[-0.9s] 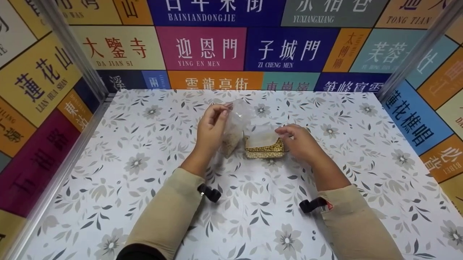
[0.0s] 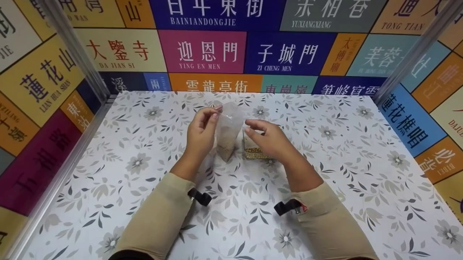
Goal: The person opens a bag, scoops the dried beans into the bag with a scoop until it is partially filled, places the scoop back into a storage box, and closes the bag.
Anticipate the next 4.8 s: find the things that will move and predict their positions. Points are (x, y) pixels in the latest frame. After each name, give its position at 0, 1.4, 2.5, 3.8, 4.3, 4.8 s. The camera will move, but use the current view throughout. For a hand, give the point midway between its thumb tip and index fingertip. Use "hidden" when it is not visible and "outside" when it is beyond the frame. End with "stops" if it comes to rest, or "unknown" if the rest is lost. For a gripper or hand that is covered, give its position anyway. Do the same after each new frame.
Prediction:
clear zip bag with dried beans: (229, 132) (211, 138) (214, 141) stops
left hand: (222, 111) (200, 108) (199, 113) (205, 116) (204, 116) (216, 121)
right hand: (250, 122) (223, 122) (235, 119) (235, 122) (234, 124) (229, 125)

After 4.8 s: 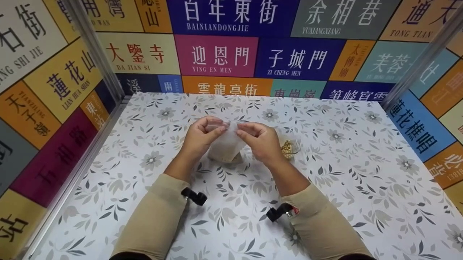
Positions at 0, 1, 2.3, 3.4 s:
left hand: (229, 121) (233, 124) (217, 116) (205, 108)
right hand: (242, 125) (242, 124) (252, 119) (261, 108)

